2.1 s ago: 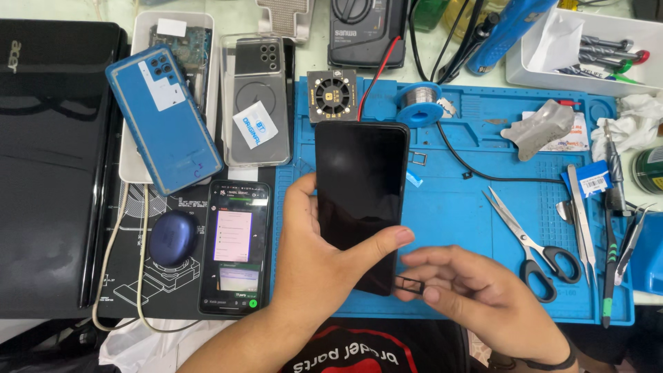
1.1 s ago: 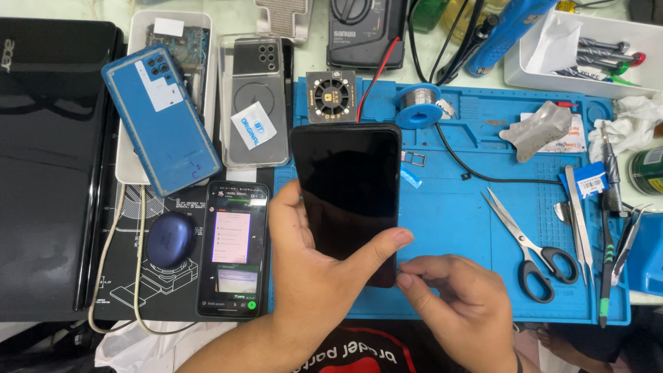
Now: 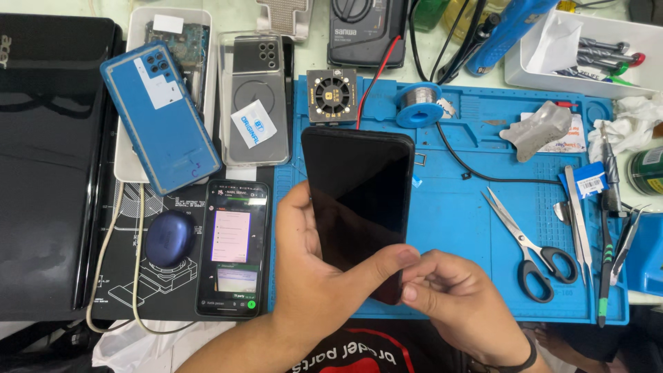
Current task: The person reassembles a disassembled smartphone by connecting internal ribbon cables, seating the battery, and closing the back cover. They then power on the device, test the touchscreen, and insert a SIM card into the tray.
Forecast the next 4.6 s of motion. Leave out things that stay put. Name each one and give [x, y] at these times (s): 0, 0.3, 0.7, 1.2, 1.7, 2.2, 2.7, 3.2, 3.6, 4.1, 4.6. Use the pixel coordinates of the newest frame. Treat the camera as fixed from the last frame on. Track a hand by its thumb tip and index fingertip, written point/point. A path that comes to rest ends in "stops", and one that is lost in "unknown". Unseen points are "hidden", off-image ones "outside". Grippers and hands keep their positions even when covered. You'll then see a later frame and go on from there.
black smartphone: [360, 210] [355, 214] [342, 217] [341, 218] [335, 226] [344, 225] [360, 245] [420, 263] [379, 229] [383, 232] [377, 226]
left hand: [408, 255]/[342, 182] [403, 258]/[342, 188] [376, 246]/[335, 188] [362, 237]/[332, 190] [346, 241]/[328, 185] [334, 245]/[319, 189] [300, 251]/[298, 202] [394, 309]/[398, 285] [368, 242]/[375, 215] [375, 250]/[379, 227] [362, 243]/[377, 222]
right hand: [411, 290]/[406, 283] [407, 299]/[404, 289] [401, 313]/[392, 294] [366, 329]/[385, 284] [359, 326]/[386, 290] [405, 273]/[425, 249] [433, 274]/[449, 249] [455, 225]/[462, 197] [428, 234]/[396, 214] [431, 234]/[406, 224] [408, 262]/[416, 221]

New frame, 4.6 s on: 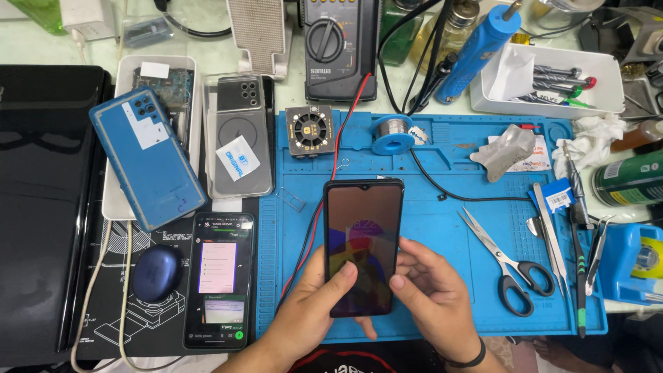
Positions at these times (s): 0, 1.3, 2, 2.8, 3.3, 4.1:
black smartphone: [363, 249] [344, 251] [331, 258] [335, 261] [352, 250] [357, 252]
left hand: [348, 267]/[363, 245] [303, 246]/[356, 245] [299, 247]/[341, 243] [299, 250]/[346, 244] [312, 256]/[361, 251] [314, 253]/[365, 253]
right hand: [396, 283]/[401, 242] [374, 309]/[386, 264] [339, 325]/[367, 266] [354, 319]/[377, 260] [392, 292]/[393, 240] [395, 304]/[395, 242]

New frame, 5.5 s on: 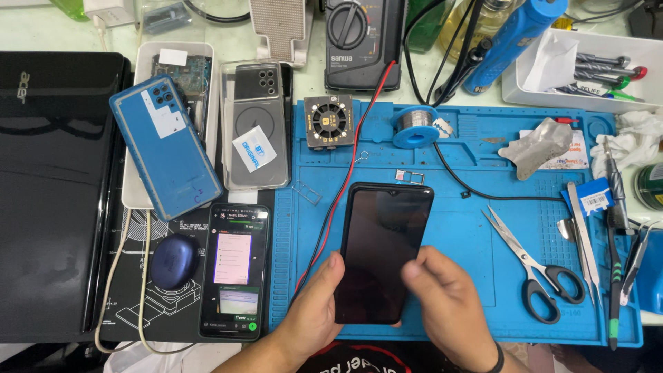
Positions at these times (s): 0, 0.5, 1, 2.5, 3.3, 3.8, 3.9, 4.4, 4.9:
black smartphone: [380, 254] [374, 250] [366, 248] [377, 287] [384, 297] [514, 198] [595, 139] [630, 60] [649, 62]
left hand: [338, 253]/[386, 255] [331, 247]/[379, 240] [322, 246]/[376, 241] [363, 272]/[352, 212] [328, 267]/[324, 211] [393, 317]/[393, 270] [397, 319]/[393, 280] [392, 319]/[387, 284] [394, 317]/[385, 288]
right hand: [399, 284]/[400, 239] [409, 275]/[437, 209] [403, 294]/[409, 242] [415, 339]/[382, 270] [408, 361]/[382, 265] [468, 235]/[529, 195] [534, 182]/[586, 168] [570, 79]/[662, 78] [569, 96]/[577, 82]

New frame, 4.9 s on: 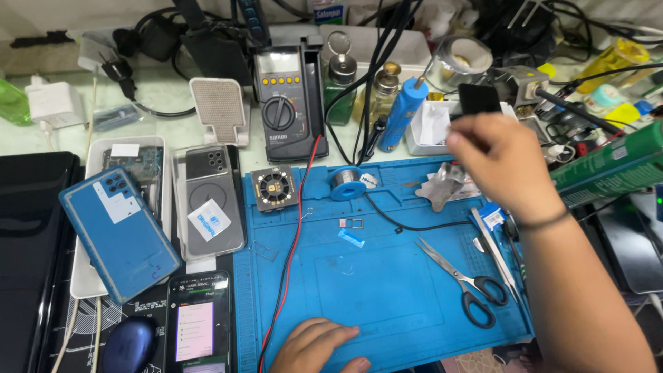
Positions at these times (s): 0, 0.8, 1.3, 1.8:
left hand: [365, 362]/[352, 334] outside/[356, 339] outside/[356, 340] [359, 369]/[349, 335]
right hand: [453, 145]/[456, 135] [403, 238]/[395, 231] [357, 250]/[359, 241] [352, 249]/[353, 242]

